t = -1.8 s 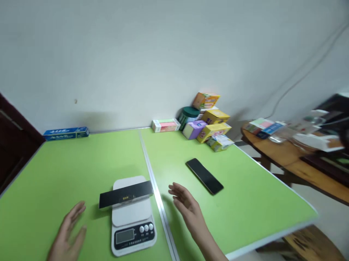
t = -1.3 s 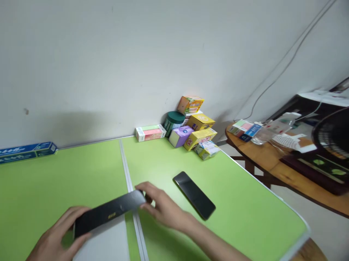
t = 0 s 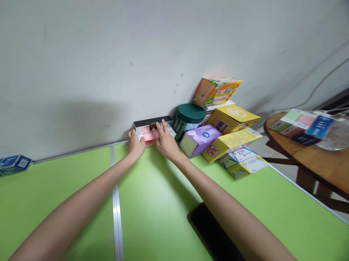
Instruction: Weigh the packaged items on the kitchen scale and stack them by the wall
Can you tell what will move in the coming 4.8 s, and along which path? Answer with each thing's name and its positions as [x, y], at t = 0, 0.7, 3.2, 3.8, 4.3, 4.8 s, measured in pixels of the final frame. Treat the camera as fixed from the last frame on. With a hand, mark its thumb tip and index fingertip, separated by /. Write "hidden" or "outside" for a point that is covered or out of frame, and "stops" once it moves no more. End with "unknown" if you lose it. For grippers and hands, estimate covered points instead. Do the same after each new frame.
blue toothpaste box: [13, 165] [13, 165] outside [152, 148] stops
left hand: [141, 137]/[138, 128] [60, 239]/[80, 227] unknown
right hand: [159, 139]/[156, 123] [59, 253]/outside outside/[126, 257] [171, 162]/[173, 144] [170, 165]/[170, 144] outside

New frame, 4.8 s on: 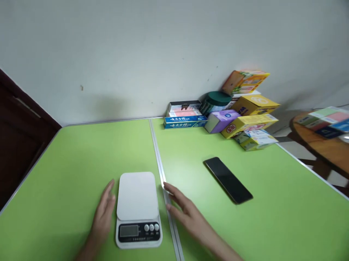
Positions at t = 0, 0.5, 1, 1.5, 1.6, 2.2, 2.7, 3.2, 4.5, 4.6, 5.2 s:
blue toothpaste box: [185, 122] [185, 122] [185, 122] [183, 122] [181, 127] [142, 187] [142, 190] [98, 141] [80, 123] stops
white kitchen scale: [139, 209] [144, 204] [142, 193] stops
left hand: [114, 192]/[115, 181] [121, 201]/[119, 185] [167, 137]/[169, 128] [170, 127]/[171, 120] [166, 129]/[167, 123] [115, 198]/[118, 176] [106, 202]/[110, 175] [74, 146]/[79, 136] [115, 165]/[130, 166] [135, 169]/[149, 172] [177, 108]/[179, 102]
right hand: [166, 202]/[164, 183] [163, 206]/[165, 184] [200, 136]/[198, 123] [199, 127]/[197, 115] [198, 130]/[196, 118] [172, 198]/[166, 178] [178, 196]/[172, 179] [114, 140]/[114, 134] [135, 175]/[129, 162] [150, 185]/[145, 167] [199, 109]/[195, 102]

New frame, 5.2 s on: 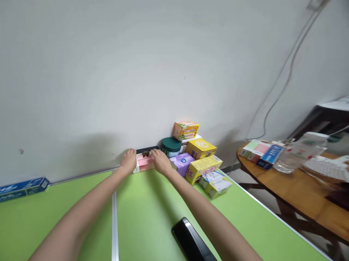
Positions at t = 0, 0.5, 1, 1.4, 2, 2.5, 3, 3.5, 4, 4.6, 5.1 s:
long black box: [146, 152] [143, 156] outside outside outside [5, 201] [10, 199] [5, 202] stops
pink and white toothpaste box: [146, 164] [146, 164] [146, 164] [146, 164] [146, 164] [146, 164] [146, 164] [146, 164] [146, 164] [148, 164] [106, 233]
left hand: [135, 159]/[138, 152] [130, 162]/[135, 154] outside outside outside/[13, 254] outside outside [8, 224]/[20, 213] [123, 203]/[129, 186] [134, 173]/[142, 166] [64, 256]/[86, 231]
right hand: [156, 159]/[151, 151] [154, 156]/[150, 150] outside outside [51, 256]/[58, 239] [18, 203]/[19, 197] [29, 199]/[20, 197] [34, 232]/[27, 228] [145, 194]/[139, 181] [158, 167]/[154, 163] [132, 234]/[128, 220]

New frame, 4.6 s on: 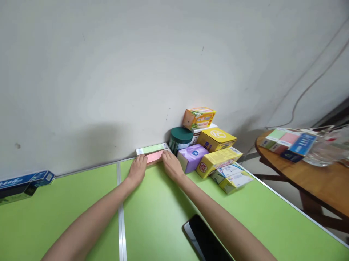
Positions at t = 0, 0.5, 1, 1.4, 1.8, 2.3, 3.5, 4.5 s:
long black box: [15, 194] [15, 194] [15, 194] [15, 194] [15, 194] [15, 194] [10, 210] [19, 202]
pink and white toothpaste box: [154, 157] [111, 233] outside outside [9, 232] [14, 208] [16, 185] [14, 191]
left hand: [139, 167]/[148, 160] outside/[88, 234] outside outside outside outside outside/[4, 202] [2, 212]/[8, 198]
right hand: [165, 160]/[161, 157] [138, 237]/[133, 221] outside outside [29, 227]/[30, 218] [32, 204]/[30, 198] [29, 186]/[31, 178] [30, 191]/[31, 191]

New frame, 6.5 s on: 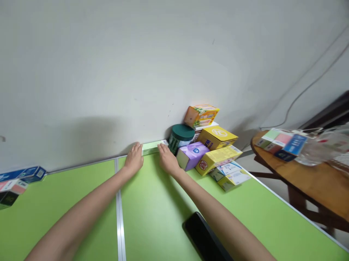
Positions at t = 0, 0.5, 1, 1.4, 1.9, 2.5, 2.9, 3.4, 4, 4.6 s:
long black box: [5, 199] [5, 199] [5, 199] [5, 199] [5, 199] [5, 199] [4, 204] [2, 212] outside [1, 209]
light green and white toothpaste box: [153, 148] [148, 156] outside outside [11, 260] outside [17, 188] [7, 184] [4, 196] [8, 194]
left hand: [141, 158]/[143, 147] [134, 166]/[139, 158] outside outside outside outside outside outside outside outside
right hand: [163, 157]/[158, 146] [160, 162]/[156, 154] outside outside outside/[19, 256] outside [4, 196]/[26, 184] outside/[15, 181] [6, 202]/[12, 191] [12, 200]/[14, 194]

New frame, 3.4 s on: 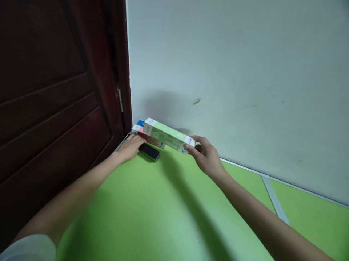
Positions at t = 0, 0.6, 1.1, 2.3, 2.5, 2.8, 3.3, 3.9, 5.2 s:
long black box: [145, 150] [142, 152] [143, 146] [140, 144] stops
light green and white toothpaste box: [169, 136] [147, 139] [147, 138] [144, 136] stops
left hand: [137, 149]/[146, 144] [135, 153]/[144, 144] [138, 150]/[144, 140] [162, 188]/[171, 181] outside unknown
right hand: [185, 143]/[187, 140] [160, 148]/[163, 142] [164, 150]/[163, 144] [195, 243]/[184, 214] outside unknown

